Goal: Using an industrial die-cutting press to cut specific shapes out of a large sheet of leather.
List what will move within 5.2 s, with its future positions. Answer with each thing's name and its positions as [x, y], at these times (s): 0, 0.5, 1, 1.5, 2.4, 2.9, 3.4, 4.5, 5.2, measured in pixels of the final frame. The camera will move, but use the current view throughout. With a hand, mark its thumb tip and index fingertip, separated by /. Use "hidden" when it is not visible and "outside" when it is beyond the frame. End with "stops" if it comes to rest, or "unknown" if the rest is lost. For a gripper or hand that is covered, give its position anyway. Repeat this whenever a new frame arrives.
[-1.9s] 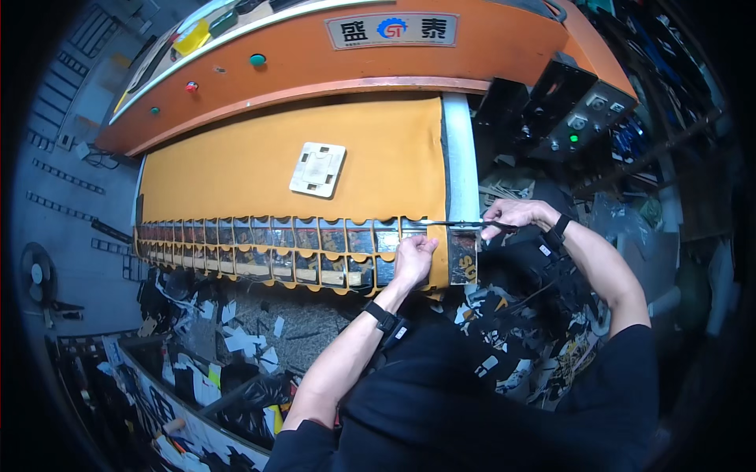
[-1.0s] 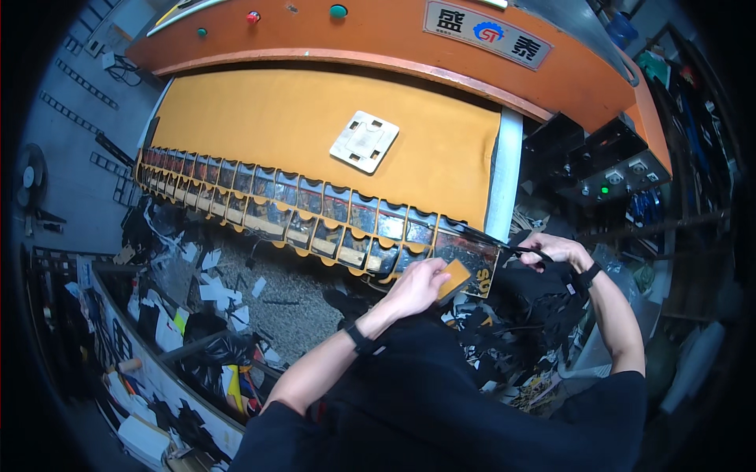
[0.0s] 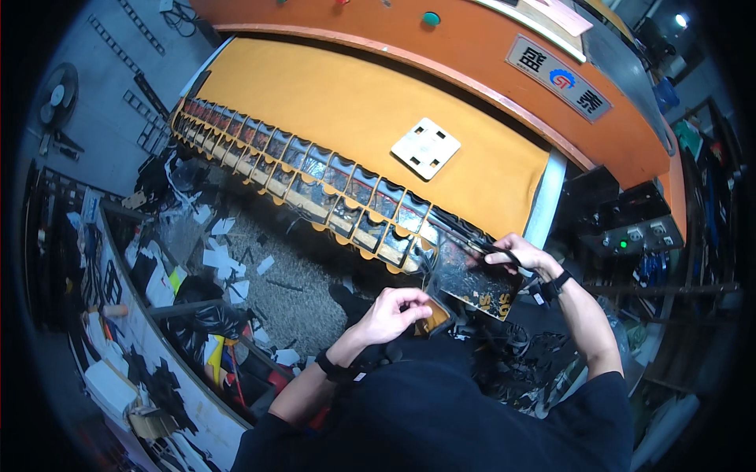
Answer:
black scissors: [480, 244] [456, 226] [428, 213] [404, 196] [384, 182] [372, 172] [345, 162] [336, 176] [309, 153]
yellow leather scrap lattice: [301, 179] [291, 177] [285, 172] [271, 174] [241, 183] [244, 186] [277, 178] [237, 145] [222, 129]
left hand: [427, 312]/[427, 307] [370, 319]/[377, 313] [320, 339]/[325, 332] [284, 354]/[287, 353] [214, 368]/[208, 365] [173, 355]/[175, 358] [170, 373]/[173, 376] [297, 188]/[289, 192] [247, 173]/[246, 183]
right hand: [485, 259]/[492, 266] [457, 237]/[466, 248] [423, 219]/[447, 229] [402, 200]/[420, 215] [380, 186]/[400, 203] [369, 179]/[394, 195] [340, 162]/[366, 180] [335, 187]/[362, 202] [303, 159]/[331, 177]

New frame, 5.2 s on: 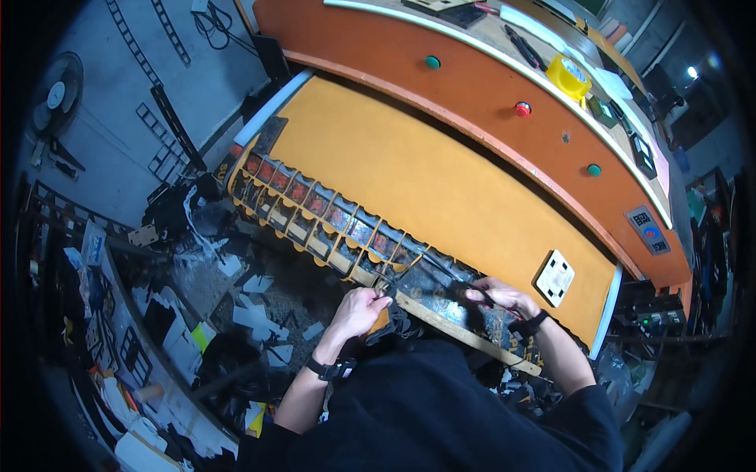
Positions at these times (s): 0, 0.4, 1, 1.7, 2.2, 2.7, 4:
black scissors: [458, 280] [457, 278] [420, 253] [378, 227] [356, 206] [337, 200] [294, 190]
yellow leather scrap lattice: [337, 230] [322, 236] [308, 247] [290, 253] [254, 256] [238, 255] [194, 256]
left hand: [391, 300]/[381, 306] [363, 307]/[356, 314] [303, 317]/[303, 324] [258, 316]/[263, 323] [205, 312]/[212, 320] [156, 317]/[161, 327] [94, 309]/[100, 311]
right hand: [463, 293]/[478, 304] [457, 287]/[470, 297] [422, 261]/[440, 274] [373, 227]/[389, 241] [353, 209]/[368, 226] [336, 208]/[354, 224] [294, 198]/[314, 218]

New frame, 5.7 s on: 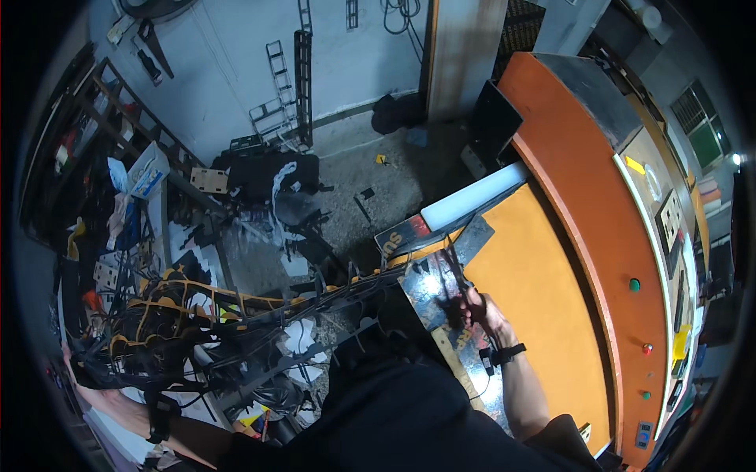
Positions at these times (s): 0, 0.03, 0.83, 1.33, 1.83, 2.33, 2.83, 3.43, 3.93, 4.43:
black scissors: [462, 281] [460, 279] [452, 267] [430, 286] [414, 463] [310, 470] outside [683, 305] [678, 289] [678, 289]
yellow leather scrap lattice: [236, 319] [236, 316] [258, 276] [241, 227] [362, 293] outside outside stops
left hand: [69, 347]/[75, 335] [65, 345]/[72, 332] [84, 257]/[92, 247] [148, 189]/[154, 199] [382, 327]/[367, 310] outside [472, 378]/[476, 374] [494, 360]/[495, 359] [519, 372]/[522, 370] [563, 425]/[581, 413]
right hand: [467, 288]/[462, 304] [464, 286]/[460, 303] [443, 286]/[445, 298] [415, 297]/[425, 311] [405, 457]/[402, 468] [316, 465]/[310, 466] outside [670, 311]/[664, 319] [615, 414]/[618, 415] [559, 466]/[559, 465]

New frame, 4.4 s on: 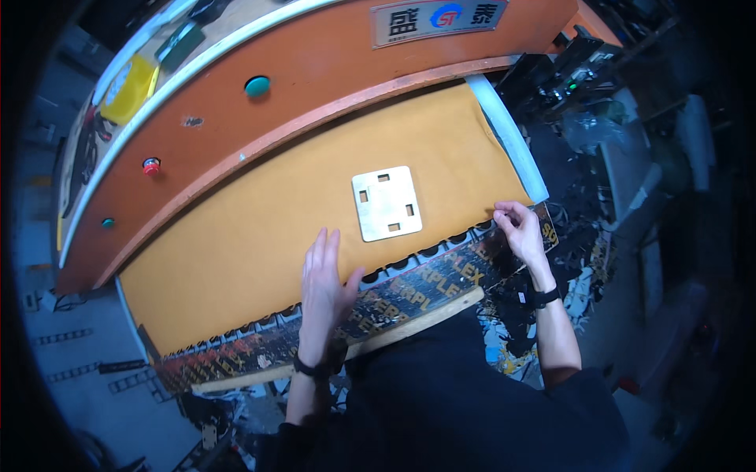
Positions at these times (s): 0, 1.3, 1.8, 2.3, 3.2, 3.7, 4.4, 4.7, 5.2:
square wooden cutting die: [386, 203] [465, 196] [498, 192] [503, 198] [495, 170] [480, 139] [464, 115] [459, 111] [459, 98]
large yellow leather sheet: [295, 218] [295, 218] [295, 218] [295, 218] [384, 178] [355, 163] [321, 160] [302, 161] hidden
black printed sliding board: [360, 316] [360, 316] [360, 316] [360, 316] [376, 288] [356, 269] [338, 255] [322, 245] [303, 234]
left hand: [354, 266]/[332, 233] [460, 232]/[425, 190] [481, 233]/[457, 193] [482, 240]/[464, 199] [482, 213]/[460, 177] [477, 181]/[448, 146] [461, 152]/[429, 121] [455, 145]/[422, 116] [264, 239]/[247, 235]
right hand: [496, 214]/[496, 207] [480, 226]/[482, 199] [509, 223]/[507, 194] [513, 228]/[511, 199] [511, 204]/[505, 176] [499, 173]/[492, 147] [481, 146]/[474, 123] [471, 138]/[465, 113] [419, 171]/[417, 164]

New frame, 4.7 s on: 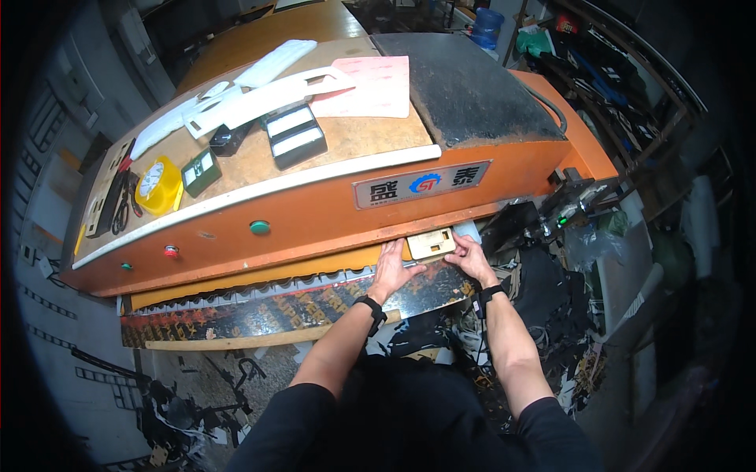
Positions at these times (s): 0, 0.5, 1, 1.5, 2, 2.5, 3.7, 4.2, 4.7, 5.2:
square wooden cutting die: [431, 242] [431, 235] hidden hidden hidden hidden [443, 303] [477, 297] [409, 318] [409, 314]
large yellow leather sheet: [283, 271] hidden hidden hidden hidden hidden [330, 306] stops
black printed sliding board: [301, 310] [287, 300] [287, 287] [287, 287] [316, 275] [346, 272] [341, 378] stops
left hand: [424, 267]/[404, 234] [252, 303]/[241, 294] [147, 266]/[143, 261] [138, 265]/[145, 262] [335, 296]/[320, 274] [344, 294]/[328, 275] [416, 312]/[408, 285] [414, 324]/[410, 304] [393, 313]/[379, 289] [398, 314]/[384, 290]
right hand: [445, 259]/[448, 234] [378, 290]/[378, 283] [294, 260]/[296, 260] [287, 260]/[289, 259] [401, 365]/[406, 356] [423, 358]/[426, 353] [460, 306]/[464, 304] [488, 308]/[488, 306] [429, 318]/[435, 319] [454, 310]/[477, 307]

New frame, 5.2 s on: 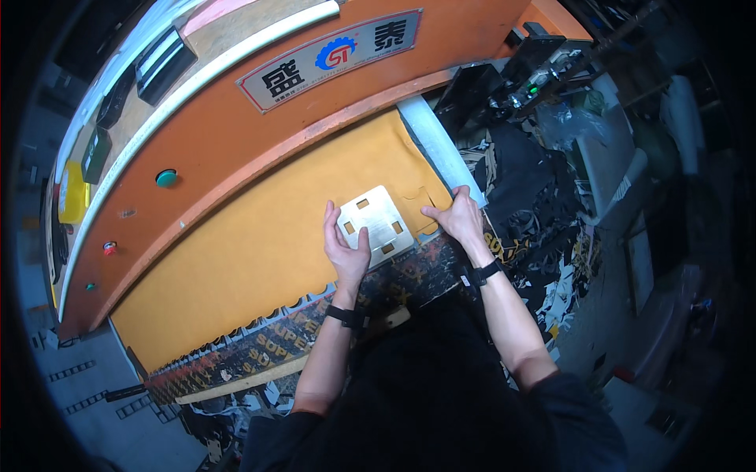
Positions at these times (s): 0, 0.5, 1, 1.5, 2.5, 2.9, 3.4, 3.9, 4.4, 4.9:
square wooden cutting die: [374, 227] [374, 223] [369, 223] [373, 212] [389, 219] [386, 220] [393, 219] [390, 221] stops
stack of cut leather pieces: [418, 210] [418, 210] [423, 204] [406, 248] [380, 300] stops
left hand: [363, 229]/[339, 206] [363, 226]/[340, 206] [354, 223]/[335, 207] [390, 244]/[385, 233] [386, 262]/[348, 220] [384, 264]/[346, 226] [393, 261]/[357, 222] [390, 264]/[355, 222] [386, 267]/[348, 228] [386, 269]/[350, 228]
right hand: [427, 209]/[454, 199] [422, 214]/[444, 183] [424, 209]/[429, 176] [454, 193]/[465, 179] [415, 247]/[413, 204] [414, 249]/[411, 205] [424, 243]/[419, 203] [423, 246]/[416, 206] [416, 250]/[412, 208] [418, 251]/[412, 209]

